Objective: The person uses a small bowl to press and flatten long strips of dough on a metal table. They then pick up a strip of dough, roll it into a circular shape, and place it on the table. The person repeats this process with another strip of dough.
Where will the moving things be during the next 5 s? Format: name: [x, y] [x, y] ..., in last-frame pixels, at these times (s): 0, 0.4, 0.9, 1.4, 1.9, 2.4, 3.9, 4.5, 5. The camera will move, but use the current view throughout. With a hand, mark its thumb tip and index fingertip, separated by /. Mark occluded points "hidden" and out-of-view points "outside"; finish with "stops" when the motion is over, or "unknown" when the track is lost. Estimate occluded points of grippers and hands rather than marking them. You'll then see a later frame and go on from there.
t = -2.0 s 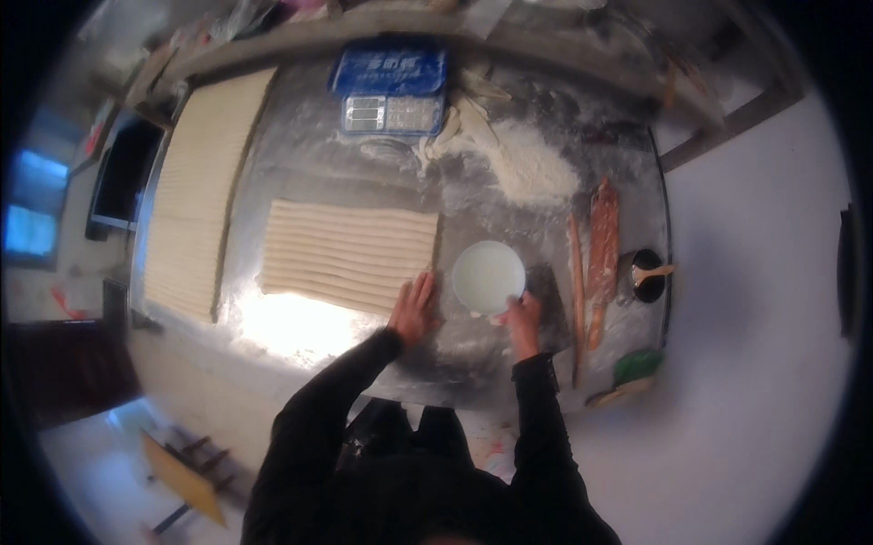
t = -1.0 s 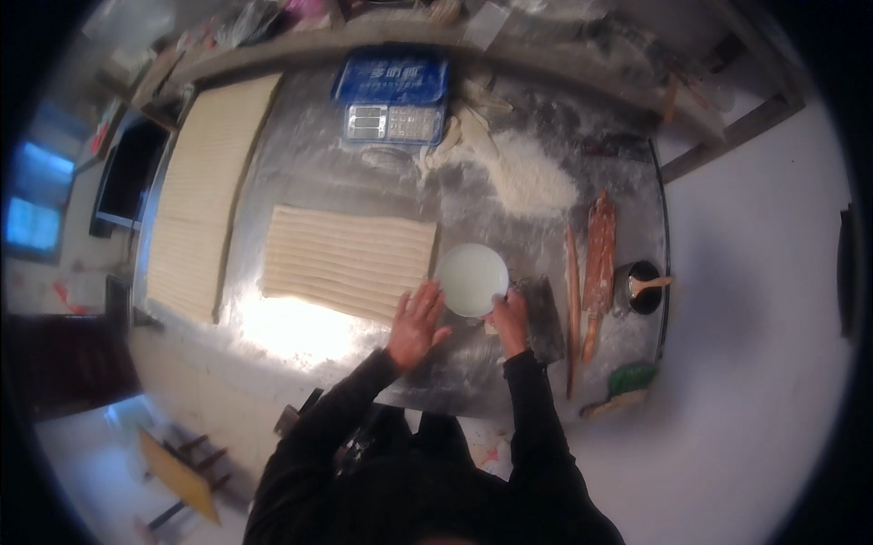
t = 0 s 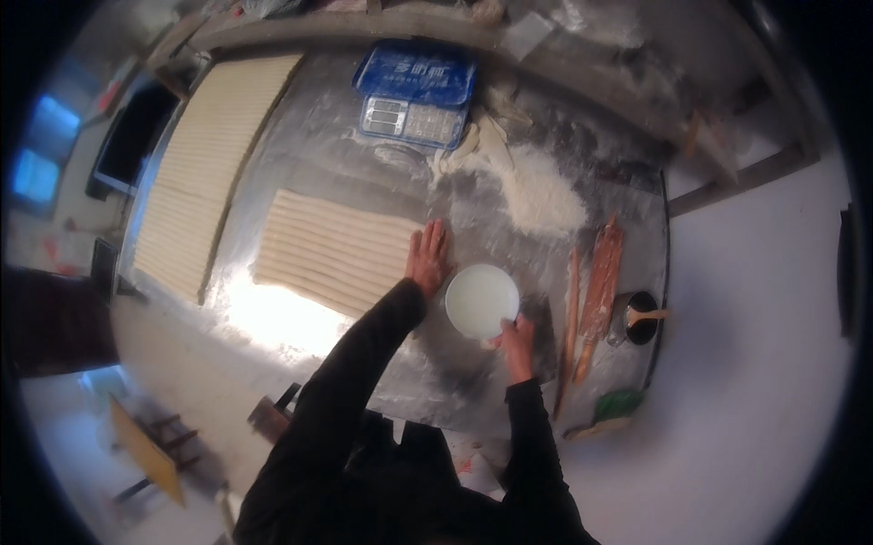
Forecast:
small white bowl: [482, 301] [481, 295] [479, 300] [477, 305] [485, 297] [477, 290] [351, 290] [326, 282] [276, 277]
left hand: [452, 266]/[445, 234] [420, 343]/[422, 313] [399, 339]/[416, 330] [412, 346]/[422, 321] [443, 275]/[444, 242] [422, 356]/[419, 317] [310, 219]/[296, 190] [253, 302]/[236, 277] [224, 315]/[216, 288]
right hand: [501, 320]/[500, 314] [504, 317]/[501, 315] [498, 322]/[497, 316] [495, 327]/[493, 323] [503, 318]/[502, 315] [500, 310]/[497, 308] [364, 303]/[368, 300] [343, 293]/[345, 292] [288, 281]/[292, 277]

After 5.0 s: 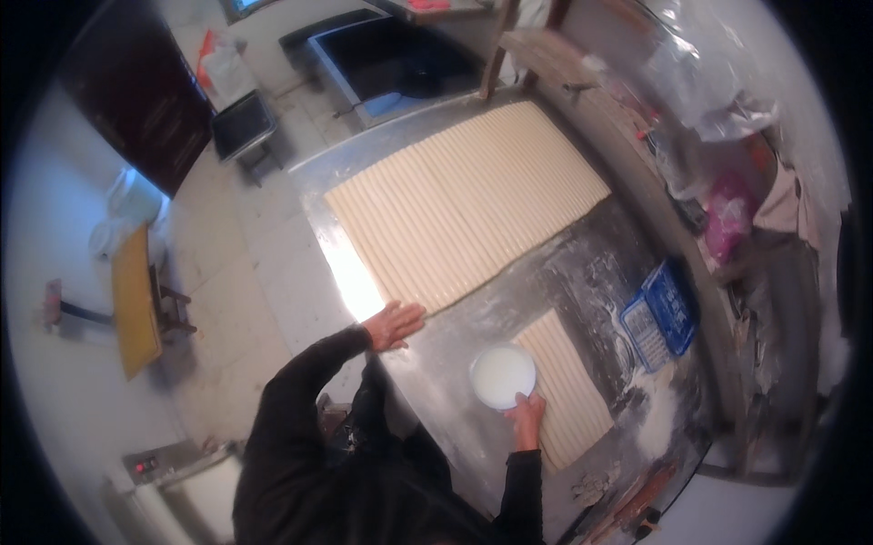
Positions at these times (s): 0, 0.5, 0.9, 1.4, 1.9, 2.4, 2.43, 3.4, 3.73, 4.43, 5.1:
small white bowl: [502, 376] [450, 313] [397, 261] [396, 253] [404, 248] [406, 231] [406, 231] [410, 212] [429, 213] [452, 195] [445, 176]
left hand: [405, 347]/[423, 323] [405, 318]/[420, 282] [377, 288]/[382, 261] [344, 232]/[348, 200] [359, 228]/[371, 193] [389, 205]/[396, 179] [382, 208]/[389, 182] [371, 201]/[383, 183] [425, 186]/[437, 163] [397, 182]/[412, 156] [421, 151]/[433, 141]
right hand: [518, 393]/[515, 387] [468, 330]/[466, 327] [413, 279]/[408, 279] [412, 263]/[412, 264] [415, 261]/[415, 263] [420, 242]/[416, 246] [420, 241]/[417, 245] [422, 225]/[418, 228] [440, 223]/[438, 228] [463, 206]/[460, 210] [457, 187]/[452, 192]

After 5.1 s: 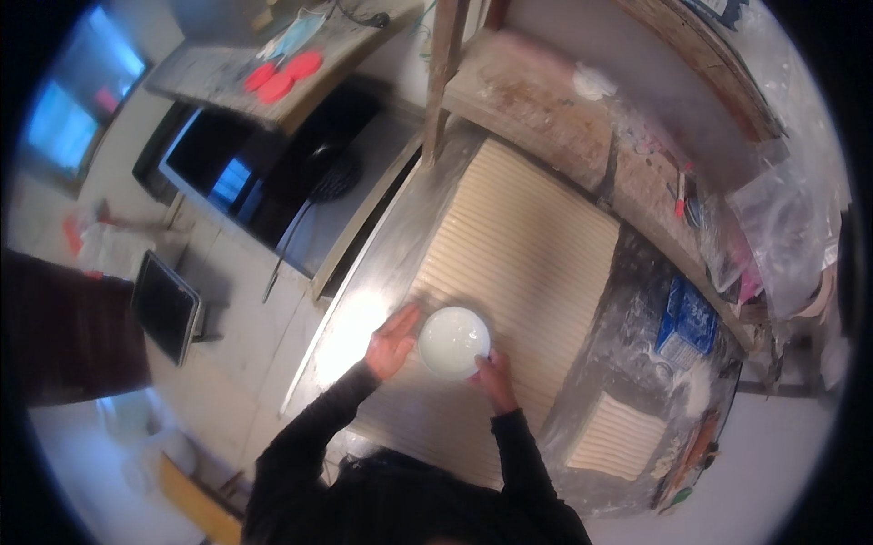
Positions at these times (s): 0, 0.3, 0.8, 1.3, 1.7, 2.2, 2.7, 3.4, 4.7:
small white bowl: [454, 342] [486, 332] [527, 312] [533, 337] [523, 394] [541, 456] [563, 488] [599, 501] [639, 510]
left hand: [417, 342]/[418, 314] [446, 291]/[442, 256] [501, 176]/[491, 161] [460, 253]/[455, 220] [405, 358]/[401, 326] [468, 427]/[476, 401] [538, 507]/[548, 490] [584, 450]/[591, 431] [612, 483]/[630, 472]
right hand: [478, 357]/[473, 357] [508, 349]/[503, 352] [540, 339]/[536, 338] [544, 363]/[539, 360] [528, 410]/[521, 405] [538, 463]/[531, 460] [550, 495]/[547, 494] [585, 509]/[581, 505] [619, 518]/[614, 514]

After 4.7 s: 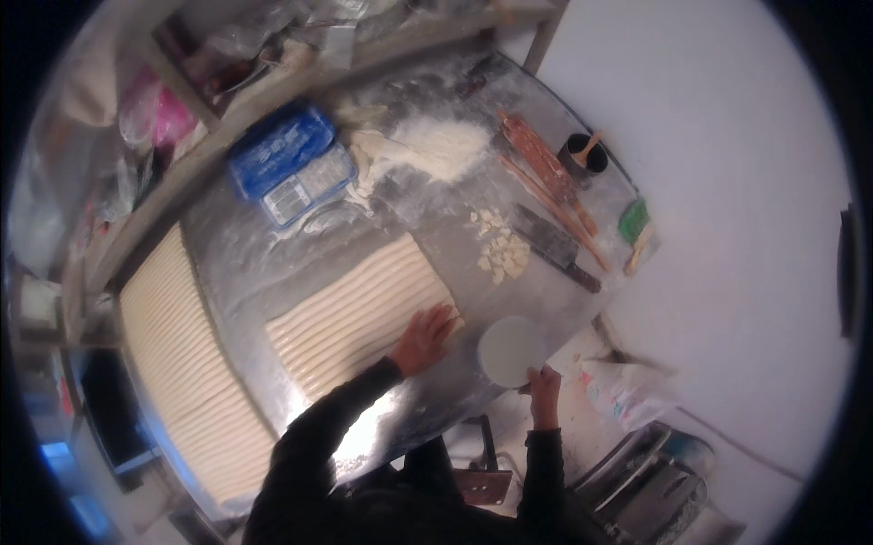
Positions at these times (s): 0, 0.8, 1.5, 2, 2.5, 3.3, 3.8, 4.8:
small white bowl: [513, 352] [462, 255] [435, 210] stops
long dough strip: [382, 365] [382, 365] [382, 365] [383, 370] [381, 365] [382, 361] [381, 360] [400, 390]
left hand: [448, 354]/[453, 321] [411, 370]/[405, 347] [408, 382]/[397, 357] [376, 397]/[367, 377] [358, 395]/[352, 386] [347, 395]/[344, 393] [353, 401]/[346, 395] [392, 428]/[386, 418]
right hand: [531, 369]/[524, 367] [484, 268]/[479, 268] [463, 221]/[463, 225] [427, 361]/[414, 347] [440, 340]/[432, 325] [449, 327]/[444, 317] [457, 334]/[453, 328] [464, 369]/[454, 358]

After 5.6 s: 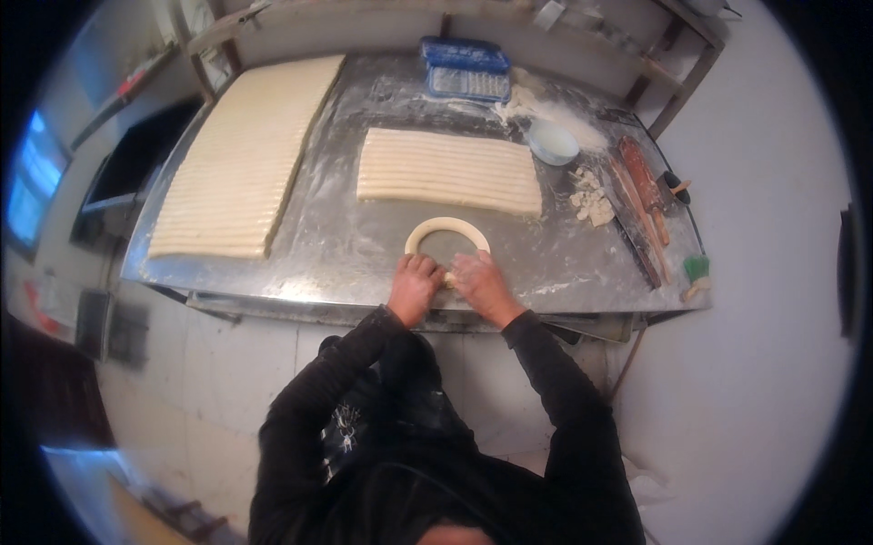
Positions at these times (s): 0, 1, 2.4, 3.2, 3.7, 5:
long dough strip: [449, 223] [450, 224] [452, 224] [452, 225] [449, 223] [448, 297]
left hand: [440, 284]/[442, 276] [440, 276]/[434, 276] [448, 282]/[448, 274] [448, 284]/[453, 278] [446, 287]/[448, 278] [433, 241]/[428, 230]
right hand: [454, 283]/[454, 272] [458, 274]/[460, 273] [454, 277]/[456, 271] [461, 281]/[456, 262] [478, 265]/[481, 247] [460, 237]/[460, 223]

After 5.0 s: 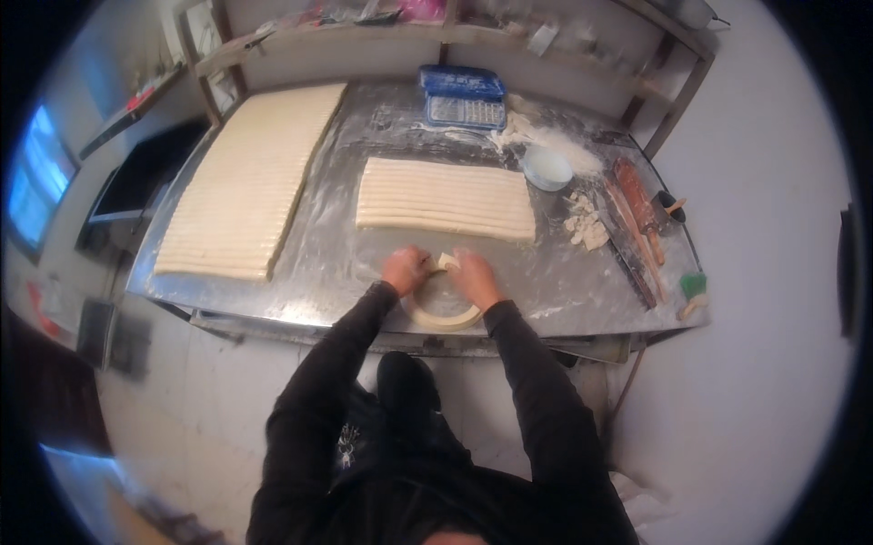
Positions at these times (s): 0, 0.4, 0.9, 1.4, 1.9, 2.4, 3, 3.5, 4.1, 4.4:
left hand: [430, 269]/[426, 258] [435, 274]/[430, 265] [436, 276]/[431, 271] [435, 277]/[429, 274] [442, 280]/[440, 272] [441, 275]/[438, 272] [441, 277]/[435, 276] [437, 279]/[434, 276] [444, 278]/[442, 275] [447, 275]/[439, 275]
right hand: [456, 265]/[457, 251] [449, 271]/[443, 262] [452, 272]/[448, 265] [445, 275]/[438, 262] [451, 287]/[453, 257] [446, 286]/[445, 258] [442, 297]/[442, 267] [440, 303]/[442, 274] [447, 294]/[448, 264] [449, 292]/[449, 263]

